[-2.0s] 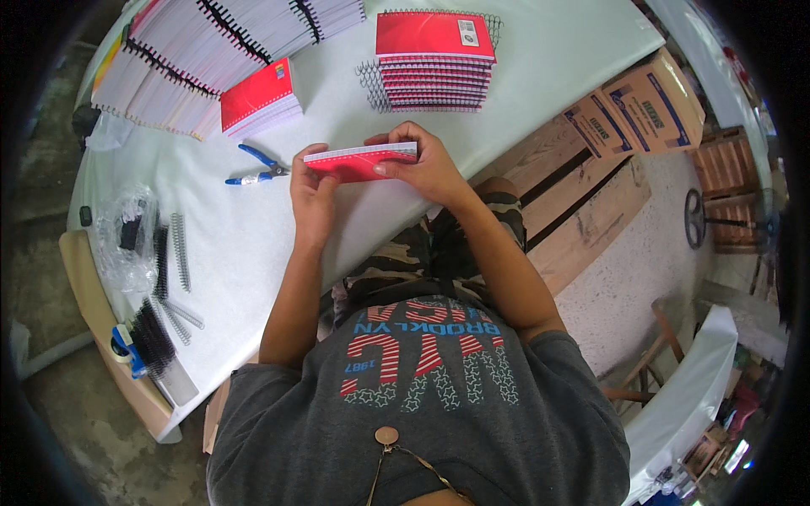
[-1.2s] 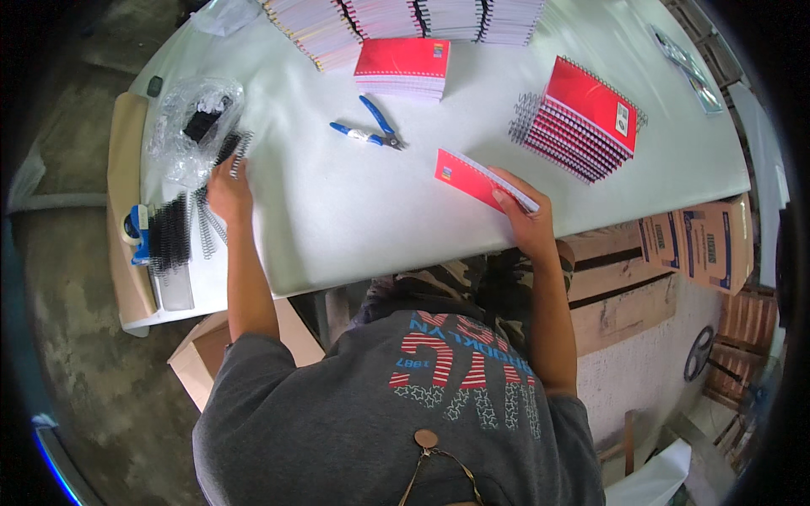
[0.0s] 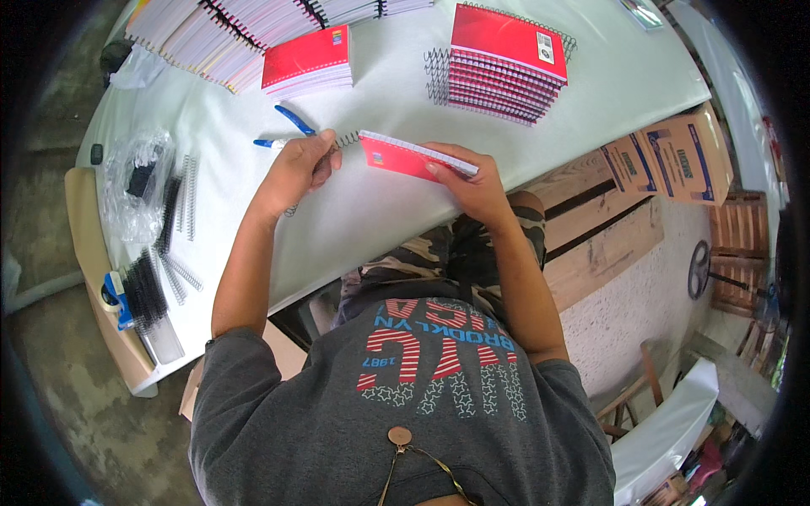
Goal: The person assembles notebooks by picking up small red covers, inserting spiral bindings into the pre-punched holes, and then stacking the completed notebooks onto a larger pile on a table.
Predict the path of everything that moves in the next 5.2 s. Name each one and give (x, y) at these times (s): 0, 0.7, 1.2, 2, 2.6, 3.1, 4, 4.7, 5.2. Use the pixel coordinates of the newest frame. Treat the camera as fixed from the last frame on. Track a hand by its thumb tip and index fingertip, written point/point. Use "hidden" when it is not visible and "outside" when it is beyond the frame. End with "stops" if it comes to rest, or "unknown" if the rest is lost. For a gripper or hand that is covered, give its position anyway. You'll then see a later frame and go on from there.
small red notebook: (415, 158) (416, 163) (412, 165) (416, 192) (418, 199) (426, 188) (457, 184) (456, 187) (454, 193)
black spiral binding coil: (323, 154) (352, 145) (376, 138) (367, 147) (367, 155) (403, 156) (477, 158) (467, 155) (459, 152)
left hand: (330, 131)/(333, 168) (365, 140)/(369, 119) (372, 146)/(370, 131) (398, 193)/(332, 101) (403, 230)/(348, 157) (415, 244)/(400, 167) (437, 153)/(443, 149) (439, 156)/(448, 149) (443, 153)/(455, 149)
right hand: (432, 167)/(422, 148) (427, 172)/(417, 150) (427, 179)/(415, 152) (426, 203)/(414, 171) (428, 210)/(412, 176) (418, 197)/(407, 164) (461, 168)/(463, 149) (456, 162)/(461, 155) (465, 161)/(466, 158)

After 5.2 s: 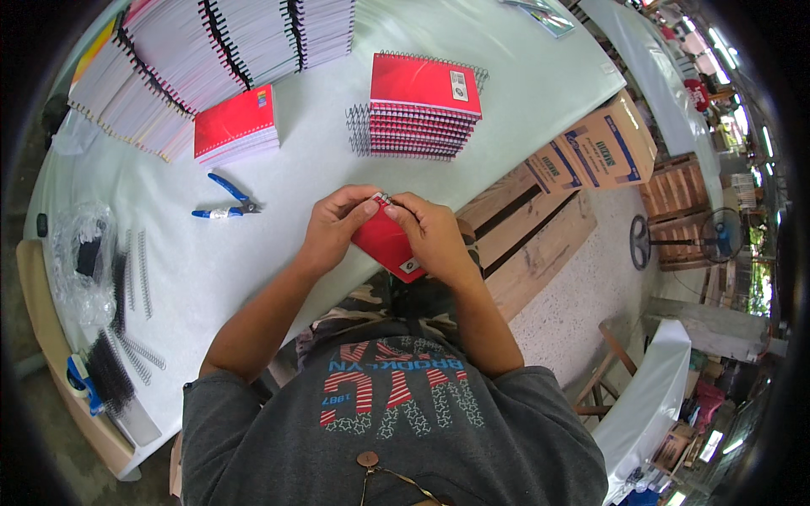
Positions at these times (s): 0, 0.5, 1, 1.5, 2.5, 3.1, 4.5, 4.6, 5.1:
small red notebook: (387, 239) (387, 238) (380, 244) (438, 167) (430, 79) (432, 82) stops
black spiral binding coil: (386, 202) (389, 207) (388, 226) (466, 192) (430, 100) stops
small red notebook: (234, 120) (234, 120) (234, 120) (234, 120) (234, 120) (234, 120) (249, 128) (300, 174) (330, 207)
left hand: (371, 203)/(382, 196) (372, 210)/(381, 201) (366, 231)/(364, 221) (374, 201)/(376, 152) (364, 75)/(362, 89) (361, 68)/(358, 85) (240, 121)/(234, 124) (264, 152)/(268, 156) (303, 212)/(294, 183)
right hand: (393, 208)/(393, 203) (394, 216)/(398, 207) (383, 233)/(391, 223) (467, 163)/(482, 151) (472, 107)/(473, 93) (470, 113)/(476, 105) (335, 240)/(336, 201) (325, 251)/(319, 209) (353, 219)/(349, 197)

